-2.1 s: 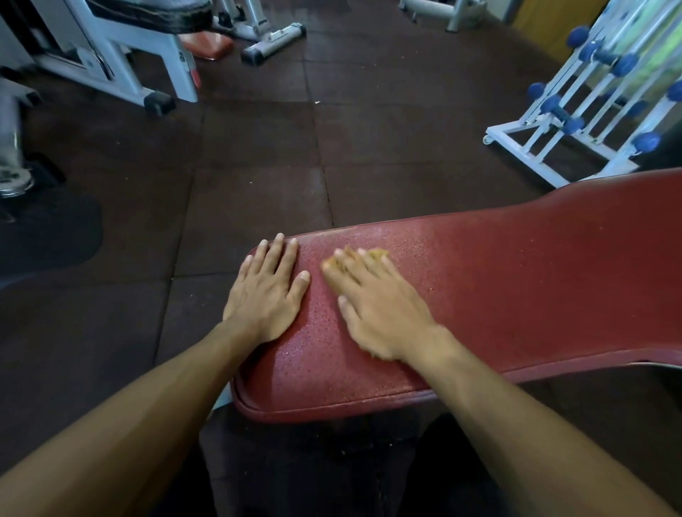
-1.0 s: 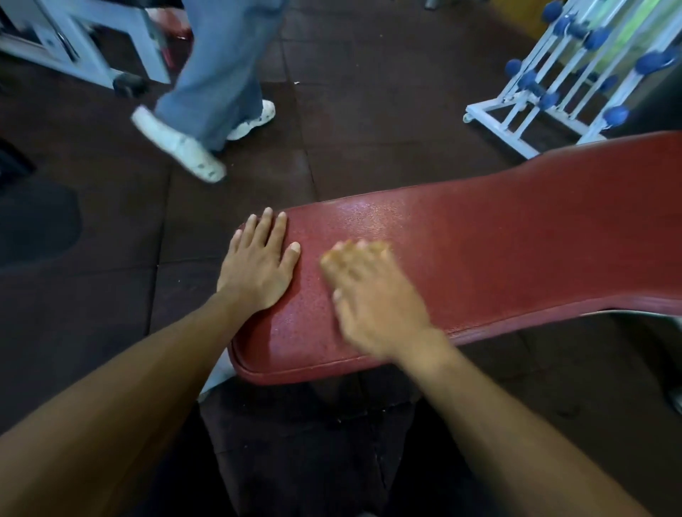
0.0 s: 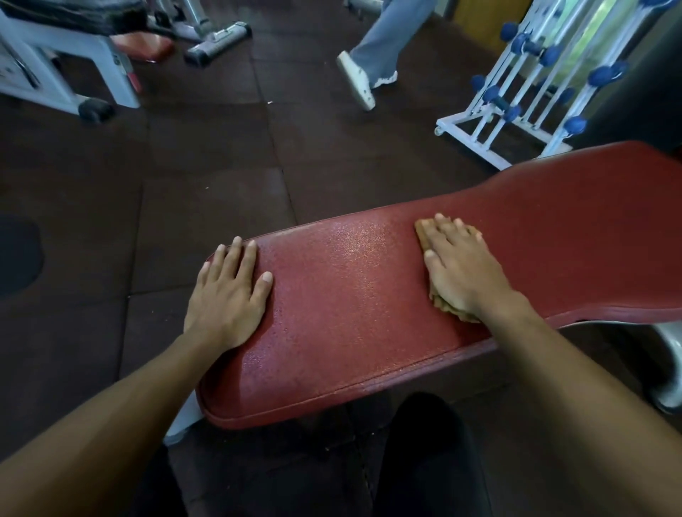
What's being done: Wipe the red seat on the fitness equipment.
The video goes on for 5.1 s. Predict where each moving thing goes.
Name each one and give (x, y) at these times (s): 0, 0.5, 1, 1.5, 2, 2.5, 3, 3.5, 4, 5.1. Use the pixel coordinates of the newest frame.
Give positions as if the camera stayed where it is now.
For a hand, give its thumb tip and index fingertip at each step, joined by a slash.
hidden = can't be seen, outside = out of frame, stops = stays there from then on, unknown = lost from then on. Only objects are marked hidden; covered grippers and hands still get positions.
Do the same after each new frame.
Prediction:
yellow-brown cleaning cloth: (435, 254) (368, 283) (314, 302) (309, 252) (216, 267) (256, 242) (337, 297) (264, 319) (398, 307) (400, 220)
left hand: (265, 272)/(249, 239) (266, 271)/(250, 239) (261, 272)/(249, 240) (371, 279)/(347, 243) (249, 300)/(244, 263) (288, 275)/(287, 240) (379, 337)/(372, 291) (306, 364)/(301, 313) (372, 275)/(359, 233) (364, 242)/(348, 213)
right hand: (431, 248)/(428, 218) (372, 296)/(357, 257) (302, 276)/(289, 241) (378, 255)/(378, 224) (378, 253)/(378, 224) (379, 253)/(377, 225) (382, 253)/(379, 223) (382, 254)/(377, 226) (400, 238)/(403, 211) (394, 252)/(377, 224)

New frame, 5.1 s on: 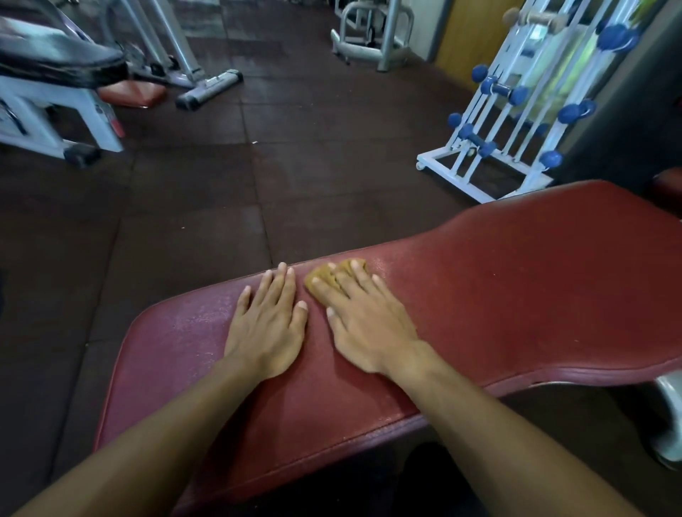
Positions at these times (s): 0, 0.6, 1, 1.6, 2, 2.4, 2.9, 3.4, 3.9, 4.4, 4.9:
yellow-brown cleaning cloth: (330, 277) (393, 243) (486, 260) (452, 257) (387, 245) (538, 280) (486, 314) (524, 281) (580, 212) (580, 208) (531, 232)
left hand: (300, 299)/(289, 265) (305, 303)/(292, 265) (308, 305)/(294, 267) (308, 305)/(295, 267) (306, 304)/(292, 268) (303, 305)/(292, 270) (305, 302)/(291, 270) (453, 266)/(433, 238) (457, 264)/(440, 235) (464, 263)/(442, 232) (463, 264)/(442, 234)
right hand: (332, 309)/(316, 278) (388, 266)/(378, 248) (476, 285)/(465, 249) (446, 282)/(434, 247) (371, 274)/(357, 252) (529, 305)/(513, 268) (482, 357)/(456, 317) (504, 316)/(481, 280) (549, 227)/(539, 205) (560, 228)/(547, 202) (516, 262)/(490, 237)

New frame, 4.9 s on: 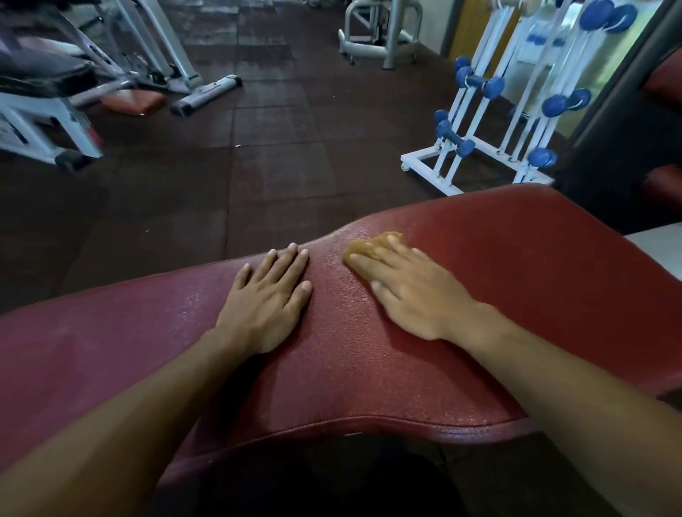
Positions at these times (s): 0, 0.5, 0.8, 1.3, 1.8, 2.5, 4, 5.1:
yellow-brown cleaning cloth: (369, 247) (367, 226) (444, 287) (417, 328) (517, 271) (502, 211) (454, 215) (573, 197)
left hand: (305, 282)/(304, 246) (305, 282)/(304, 247) (305, 282)/(302, 250) (305, 286)/(302, 252) (388, 264)/(377, 229) (391, 248)/(377, 216) stops
right hand: (374, 281)/(352, 251) (362, 255)/(350, 228) (450, 318)/(427, 280) (414, 384)/(394, 330) (490, 297)/(484, 258) (475, 232)/(474, 204) (456, 243)/(436, 216) (564, 223)/(559, 198)

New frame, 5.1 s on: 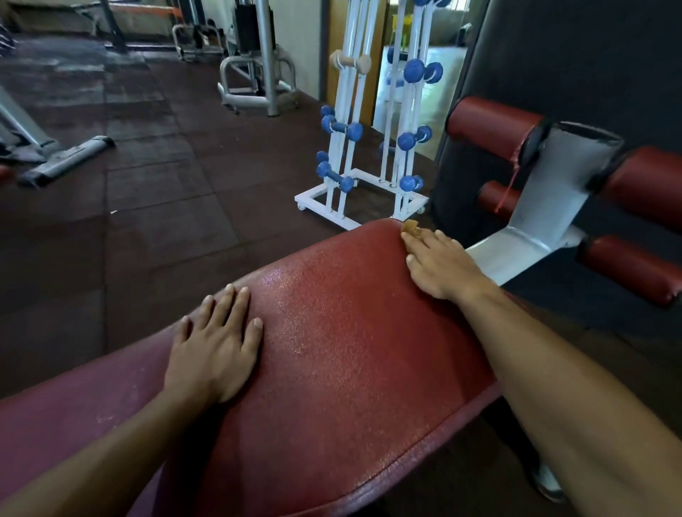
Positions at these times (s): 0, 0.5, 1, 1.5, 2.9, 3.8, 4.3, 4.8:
yellow-brown cleaning cloth: (413, 229) (454, 267) (400, 334) (449, 263) (294, 358) (310, 323) (270, 352) hidden
left hand: (255, 317)/(241, 283) (257, 318)/(243, 286) (255, 320)/(241, 287) (256, 318)/(242, 286) (250, 321)/(241, 288) (251, 321)/(242, 289) (190, 413)/(194, 367) unknown
right hand: (411, 254)/(406, 231) (449, 293)/(433, 267) (402, 373)/(381, 335) (428, 284)/(421, 262) (303, 387)/(290, 339) (310, 342)/(305, 308) (277, 382)/(283, 336) unknown

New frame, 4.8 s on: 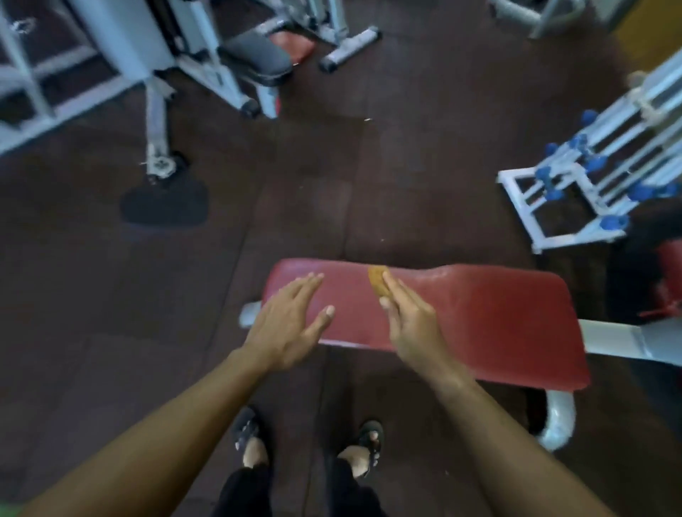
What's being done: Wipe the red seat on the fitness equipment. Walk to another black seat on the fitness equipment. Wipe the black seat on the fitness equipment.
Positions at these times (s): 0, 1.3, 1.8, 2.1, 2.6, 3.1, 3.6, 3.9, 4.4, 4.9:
yellow-brown cleaning cloth: (378, 280) (6, 85) (121, 13) (198, 1) outside outside outside (259, 14) (248, 34) (250, 42)
left hand: (333, 308)/(320, 271) outside (55, 3)/outside outside outside outside outside (243, 29)/(231, 27) (239, 50)/(227, 44) (238, 51)/(226, 44)
right hand: (386, 302)/(386, 276) (10, 95)/(16, 77) (116, 22)/(130, 10) (193, 8)/outside outside outside outside (263, 17)/(260, 13) (251, 36)/(245, 29) (256, 46)/(246, 41)

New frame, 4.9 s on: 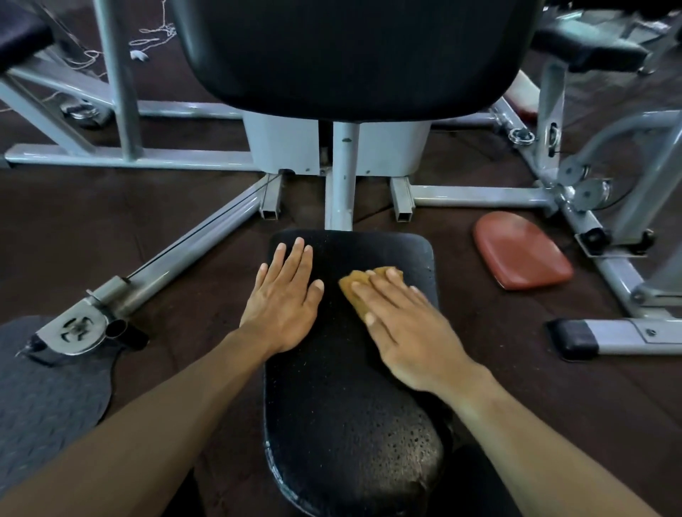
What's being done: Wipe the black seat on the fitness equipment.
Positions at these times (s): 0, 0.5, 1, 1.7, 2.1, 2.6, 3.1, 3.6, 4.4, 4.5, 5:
yellow-brown cleaning cloth: (362, 286) (339, 270) (363, 239) (355, 297) (392, 301) (369, 396) (334, 414) (373, 358) (348, 317) (360, 316) (370, 298)
left hand: (317, 279)/(307, 242) (310, 280)/(305, 243) (310, 279)/(307, 243) (309, 279)/(306, 244) (310, 278)/(304, 244) (312, 280)/(305, 246) (312, 280)/(305, 246) (311, 280)/(305, 245) (306, 273)/(300, 244) (316, 275)/(308, 242) (392, 301)/(383, 260)
right hand: (370, 311)/(358, 274) (338, 304)/(324, 268) (361, 265)/(350, 231) (356, 335)/(335, 297) (398, 332)/(385, 296) (394, 454)/(364, 403) (340, 504)/(312, 445) (375, 415)/(357, 364) (348, 277)/(348, 247) (401, 266)/(400, 240) (405, 280)/(400, 257)

